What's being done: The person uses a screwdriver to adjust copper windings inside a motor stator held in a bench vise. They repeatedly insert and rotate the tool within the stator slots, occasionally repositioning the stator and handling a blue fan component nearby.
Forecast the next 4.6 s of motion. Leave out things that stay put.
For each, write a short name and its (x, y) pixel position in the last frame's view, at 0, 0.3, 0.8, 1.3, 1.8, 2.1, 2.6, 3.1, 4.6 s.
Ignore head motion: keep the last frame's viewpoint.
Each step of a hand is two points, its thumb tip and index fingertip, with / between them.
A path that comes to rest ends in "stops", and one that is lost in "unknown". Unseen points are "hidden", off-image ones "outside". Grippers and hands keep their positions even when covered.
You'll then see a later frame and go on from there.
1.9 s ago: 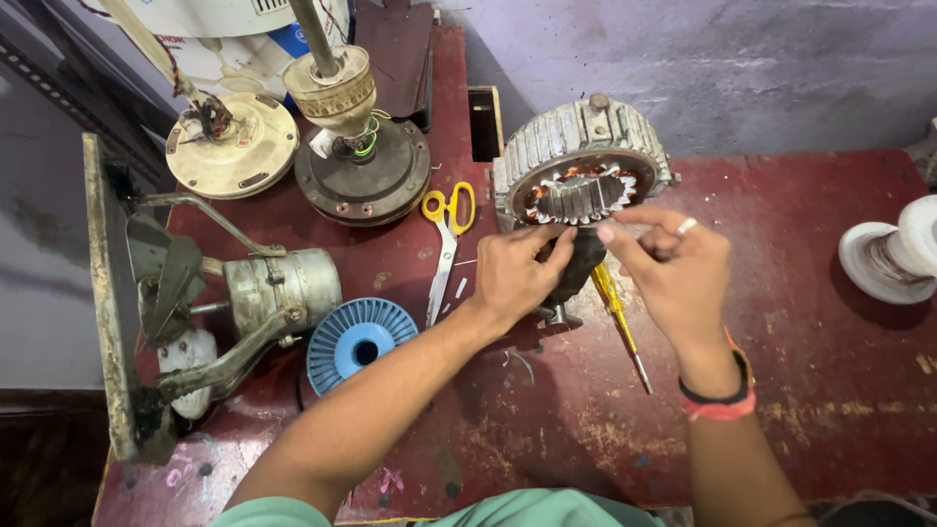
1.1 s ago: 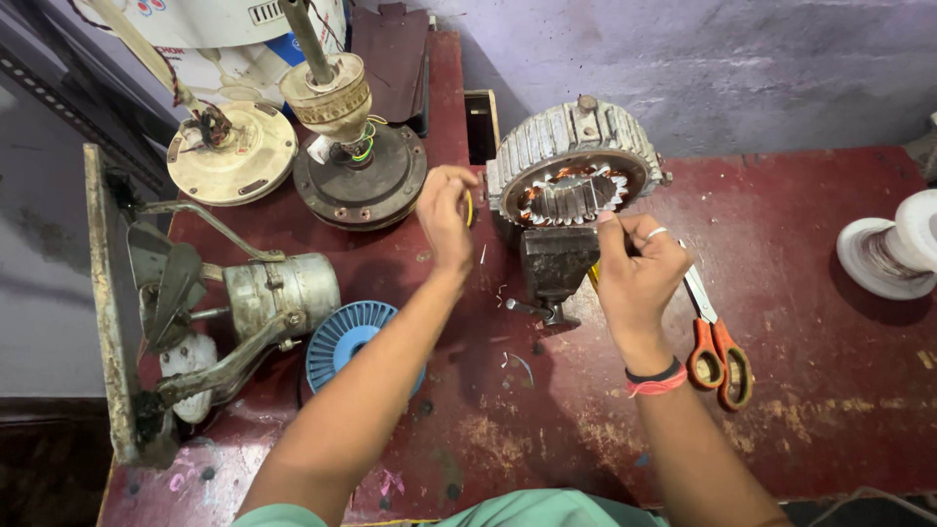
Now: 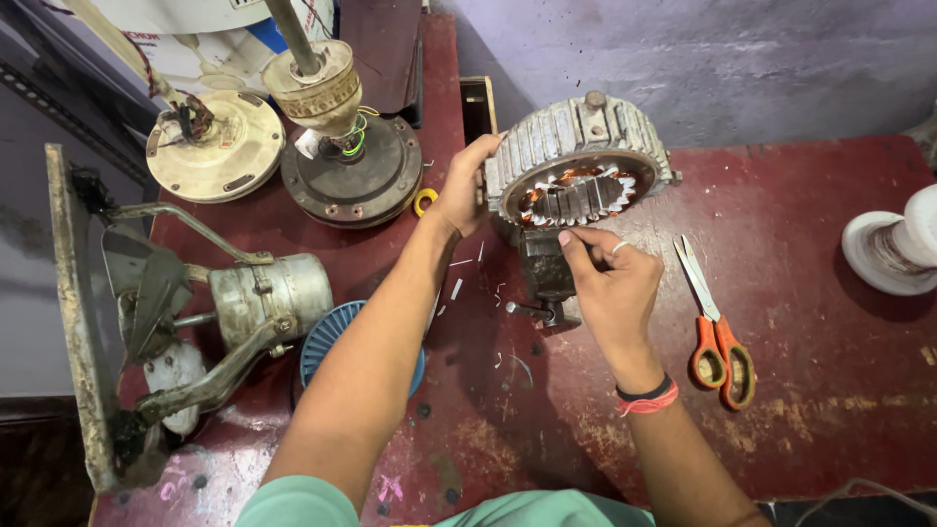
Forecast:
thin copper wire strand: (564, 228) (565, 229) (593, 236) (588, 248) (581, 261) (582, 260) (594, 262) (599, 262) hidden
left hand: (498, 138)/(521, 148) (497, 139)/(521, 146) (498, 140)/(527, 147) (499, 143)/(530, 142) (501, 146)/(530, 141) (499, 149)/(528, 142) (503, 151)/(529, 142) (502, 150)/(531, 141) (426, 109)/(444, 117)
right hand: (568, 235)/(574, 229) (569, 235)/(574, 227) (606, 238)/(591, 242) (600, 248)/(589, 252) (593, 258)/(581, 261) (593, 257)/(584, 261) (607, 261)/(597, 265) (609, 265)/(610, 262) (591, 236)/(597, 172)

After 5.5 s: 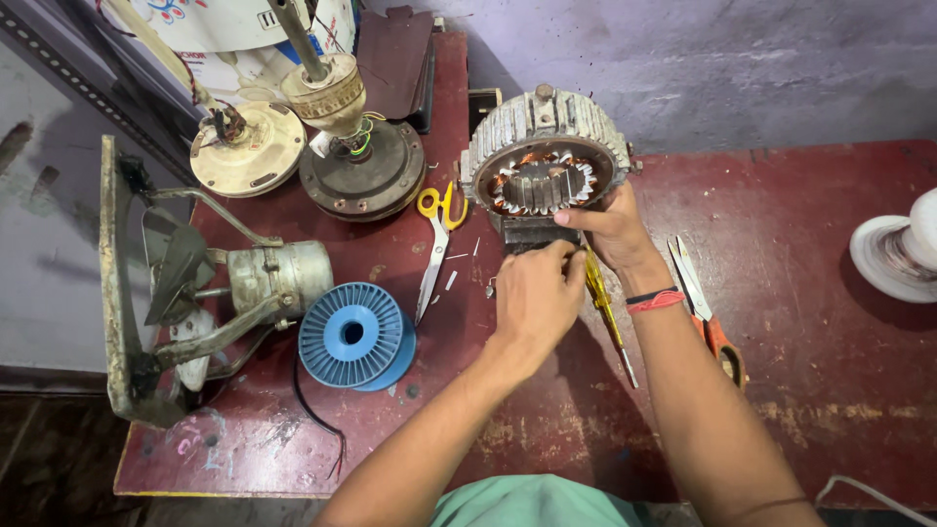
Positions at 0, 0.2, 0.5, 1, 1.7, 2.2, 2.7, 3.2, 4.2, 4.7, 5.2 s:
thin copper wire strand: (577, 243) (573, 242) (575, 246) (577, 253) (545, 309) (563, 279) (583, 247) (574, 257) (568, 259) (564, 260) (557, 282)
left hand: (583, 252)/(573, 259) (579, 257)/(561, 254) (581, 234)/(559, 244) (575, 268)/(572, 270) (512, 419)/(507, 418) (478, 379)/(465, 340) (599, 252)/(575, 251) (569, 272)/(575, 264) (511, 334)/(511, 309) (533, 255)/(558, 219) (537, 252)/(552, 227)
right hand: (558, 218)/(561, 169) (561, 217)/(564, 169) (568, 217)/(567, 166) (558, 218)/(562, 167) (559, 220)/(562, 166) (559, 222)/(564, 168) (566, 214)/(567, 165) (561, 215)/(562, 169) (553, 222)/(558, 167) (563, 277)/(583, 251) (557, 300)/(562, 286)

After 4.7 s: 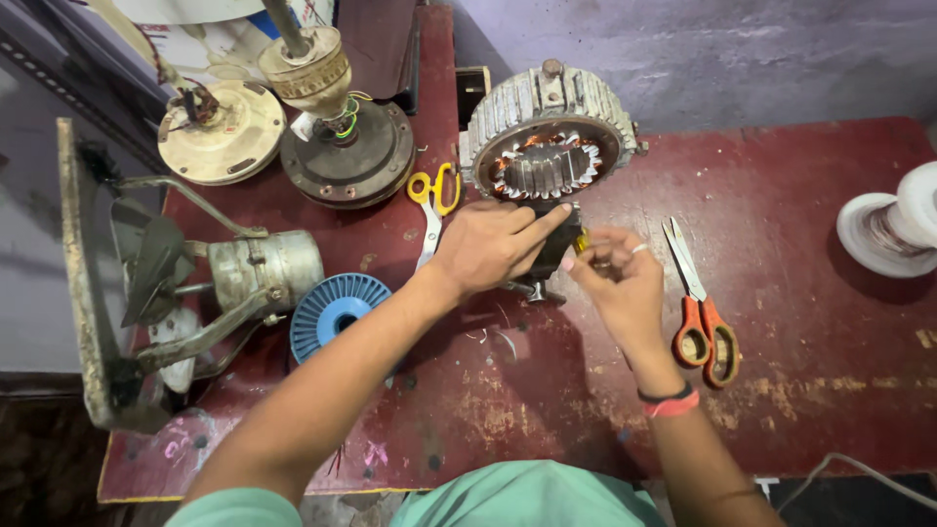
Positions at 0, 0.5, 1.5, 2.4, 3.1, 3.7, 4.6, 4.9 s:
thin copper wire strand: (574, 246) (568, 269) (546, 159) (561, 213) (534, 197) (536, 196) (547, 194) (560, 197)
left hand: (543, 242)/(570, 204) (546, 239)/(562, 212) (427, 81)/(474, 120) (477, 107)/(503, 118) (474, 109)/(507, 123) (476, 113)/(507, 117) (478, 122)/(507, 121) (479, 124)/(503, 128)
right hand: (570, 262)/(590, 235) (569, 287)/(573, 273) (547, 164)/(557, 160) (563, 219)/(574, 209) (536, 206)/(541, 196) (536, 201)/(543, 196) (551, 198)/(554, 190) (559, 202)/(561, 196)

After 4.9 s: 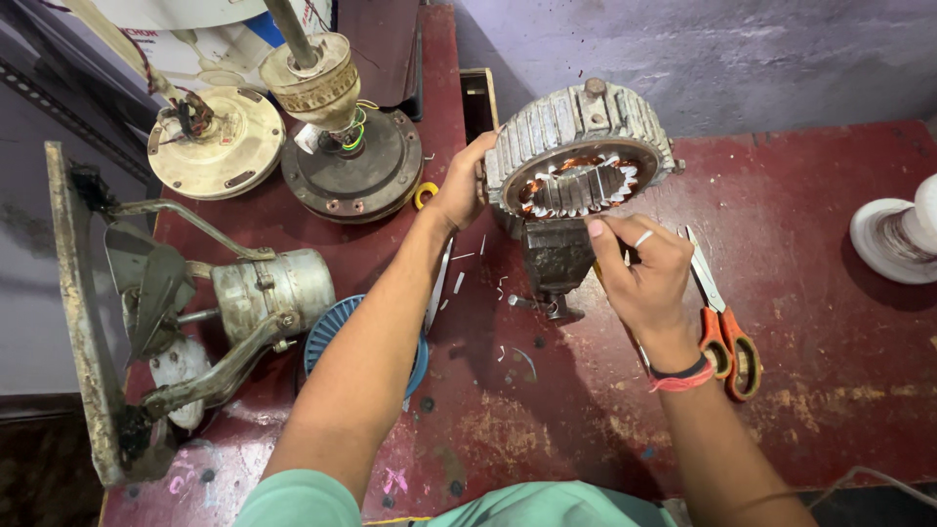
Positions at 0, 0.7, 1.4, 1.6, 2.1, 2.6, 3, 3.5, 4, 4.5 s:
left hand: (494, 135)/(518, 137) (498, 138)/(524, 139) (499, 141)/(528, 140) (499, 141)/(529, 139) (493, 147)/(513, 154) (473, 163)/(524, 146) (523, 235)/(536, 177) (566, 220)/(559, 179) (557, 223)/(559, 194) (562, 225)/(558, 185)
right hand: (593, 223)/(594, 216) (595, 203)/(591, 222) (593, 219)/(589, 237) (597, 219)/(592, 235) (601, 227)/(599, 240) (571, 214)/(597, 152) (570, 220)/(585, 163) (581, 215)/(592, 155) (583, 218)/(586, 165) (583, 219)/(588, 165)

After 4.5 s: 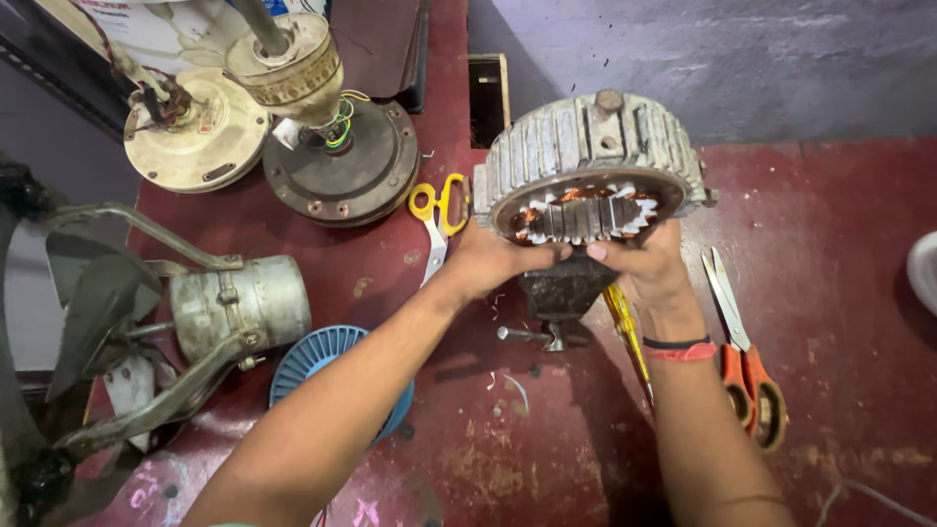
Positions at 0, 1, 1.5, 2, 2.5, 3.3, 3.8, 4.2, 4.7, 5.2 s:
grey ribbed motor stator with copper windings: (590, 168) (580, 169) (583, 168) (582, 169) (582, 169) (582, 169) (572, 174) (583, 171) (593, 172) (591, 172)
thin copper wire strand: hidden (594, 259) (603, 296) hidden hidden hidden (582, 245) (606, 270) (587, 319) (593, 271)
right hand: (594, 251)/(605, 185) (598, 274)/(615, 255) (617, 304)/(613, 306) (622, 310)/(646, 229) (585, 252)/(606, 181) (593, 258)/(617, 174) (587, 262)/(607, 250) (606, 279)/(606, 270) (554, 456)/(548, 453) (596, 288)/(606, 278)

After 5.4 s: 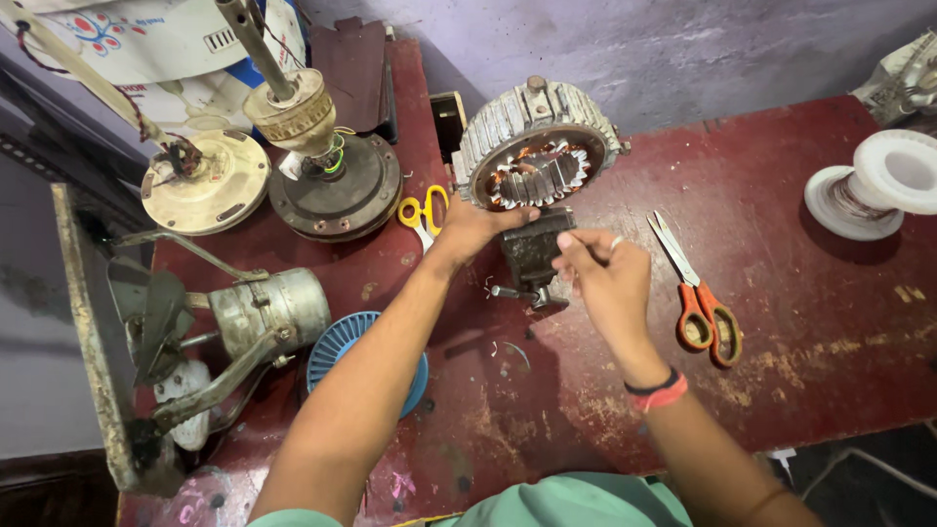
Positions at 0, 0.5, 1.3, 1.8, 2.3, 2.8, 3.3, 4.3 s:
thin copper wire strand: (564, 231) (575, 286) (579, 272) (541, 187) (557, 201) (547, 169) (542, 159) (531, 199)
left hand: (537, 216)/(527, 174) (511, 219)/(499, 162) (566, 255)/(574, 233) (549, 233)/(541, 227) (541, 224)/(535, 221) (424, 165)/(451, 167) (466, 121)/(508, 131) (468, 129)/(499, 129)
right hand: (565, 239)/(562, 239) (579, 297)/(573, 294) (585, 297)/(588, 283) (544, 189)/(548, 176) (561, 199)/(566, 190) (552, 174)/(559, 169) (549, 165)/(552, 154) (536, 212)/(537, 199)

